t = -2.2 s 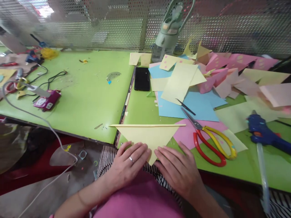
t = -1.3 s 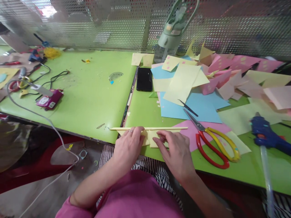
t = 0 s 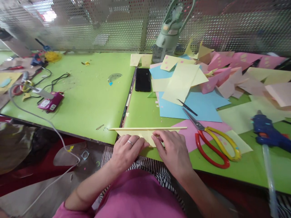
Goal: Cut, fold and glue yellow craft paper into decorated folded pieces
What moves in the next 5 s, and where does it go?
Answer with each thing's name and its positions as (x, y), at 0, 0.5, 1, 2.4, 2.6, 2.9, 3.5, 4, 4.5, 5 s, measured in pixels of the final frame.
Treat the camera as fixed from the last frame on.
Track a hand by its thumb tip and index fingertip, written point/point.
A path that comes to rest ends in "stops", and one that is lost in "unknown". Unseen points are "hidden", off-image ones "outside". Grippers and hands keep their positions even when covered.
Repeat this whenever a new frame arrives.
left hand: (145, 140)/(143, 141) (142, 145)/(146, 138) (143, 144)/(148, 139) (139, 149)/(146, 141) (139, 149)/(146, 142) (139, 149)/(146, 142) (140, 155)/(147, 144) (145, 157)/(146, 144) (147, 157)/(146, 144) (149, 159)/(147, 144)
right hand: (154, 136)/(153, 136) (154, 136)/(153, 137) (153, 135)/(153, 135) (156, 144)/(153, 138) (158, 145)/(152, 139) (160, 146)/(150, 138) (155, 150)/(151, 139) (150, 155)/(151, 142) stops

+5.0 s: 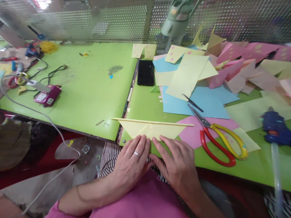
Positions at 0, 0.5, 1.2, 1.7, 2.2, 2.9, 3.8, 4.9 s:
yellow paper with narrow folded rim: (152, 130) (152, 130) (151, 131) (151, 130) (150, 130) (150, 130) (150, 131) (154, 140)
left hand: (152, 156)/(150, 141) (155, 158)/(151, 140) (150, 154)/(150, 140) (154, 158)/(152, 140) (152, 155)/(152, 140) (153, 164)/(149, 142) (147, 156)/(152, 144) (151, 149)/(152, 144)
right hand: (152, 151)/(153, 138) (153, 151)/(153, 139) (153, 150)/(153, 139) (157, 150)/(157, 140) (148, 153)/(148, 133) (149, 161)/(145, 135) (179, 142)/(174, 129) (157, 152)/(158, 145)

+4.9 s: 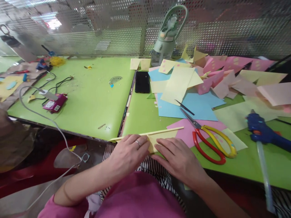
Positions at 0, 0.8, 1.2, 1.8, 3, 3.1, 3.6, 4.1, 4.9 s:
yellow paper with narrow folded rim: (151, 141) (149, 148) (152, 145) (143, 143) stops
left hand: (149, 149)/(149, 145) (135, 144)/(146, 140) (141, 147)/(150, 143) (133, 150)/(140, 141) (150, 154)/(144, 143) (155, 164)/(145, 143) (145, 157)/(145, 146) (149, 154)/(146, 139) (147, 152)/(145, 140)
right hand: (154, 152)/(155, 146) (157, 154)/(157, 146) (155, 155)/(153, 145) (155, 148)/(150, 141) (154, 142)/(145, 134) (154, 142)/(145, 133) (155, 141)/(149, 137) (152, 138)/(150, 137) (150, 135)/(153, 138)

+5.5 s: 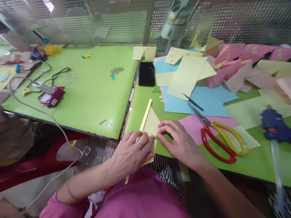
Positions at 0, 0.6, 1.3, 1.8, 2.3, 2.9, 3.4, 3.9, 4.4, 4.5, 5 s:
left hand: (154, 151)/(153, 136) (153, 151)/(153, 136) (153, 151)/(153, 136) (154, 152)/(153, 136) (142, 143)/(147, 138) (144, 144)/(148, 139) (143, 146)/(149, 138) (144, 145)/(149, 138) (143, 144)/(150, 135) (142, 142)/(149, 134) (147, 158)/(157, 150)
right hand: (158, 133)/(160, 135) (158, 133)/(159, 136) (164, 140)/(153, 135) (164, 143)/(160, 137) (156, 135)/(157, 136) (157, 133)/(158, 137) (156, 131)/(158, 136) (156, 131)/(158, 136) (155, 133)/(158, 136) (155, 135)/(156, 135) (155, 135)/(153, 137)

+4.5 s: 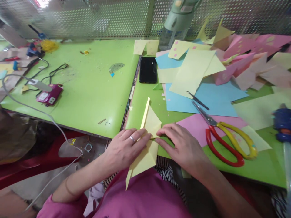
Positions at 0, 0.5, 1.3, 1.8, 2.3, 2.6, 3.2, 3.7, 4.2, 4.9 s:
left hand: (142, 143)/(149, 135) (147, 160)/(158, 152) (137, 141)/(144, 136) (136, 143)/(144, 137) (136, 143)/(145, 135) stops
right hand: (156, 136)/(157, 135) (156, 136)/(154, 137) (153, 133)/(154, 134) (153, 132)/(157, 136) (154, 132)/(157, 136) (157, 133)/(159, 137) (157, 133)/(159, 137) (156, 133)/(160, 137) (160, 133)/(160, 132) (155, 148)/(150, 132)

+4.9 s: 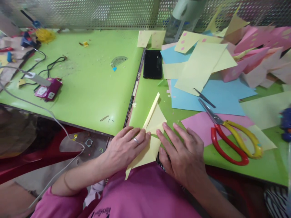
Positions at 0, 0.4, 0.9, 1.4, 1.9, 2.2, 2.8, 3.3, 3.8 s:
yellow paper with narrow folded rim: (151, 134) (150, 134) (151, 135) (149, 136) (147, 134) (161, 131) (167, 128) (157, 134) (155, 134)
left hand: (141, 142)/(150, 133) (142, 142)/(153, 133) (142, 142)/(151, 133) (140, 138)/(150, 131) (146, 156)/(154, 146) (140, 160)/(153, 157) (140, 125)/(147, 129) (140, 127)/(148, 123) (149, 150)/(150, 139)
right hand: (159, 146)/(154, 130) (159, 144)/(156, 129) (164, 145)/(159, 130) (168, 147)/(163, 139) (163, 147)/(164, 137) (187, 148)/(190, 137) (188, 145)/(183, 136) (178, 145)/(173, 136) (160, 147)/(155, 140)

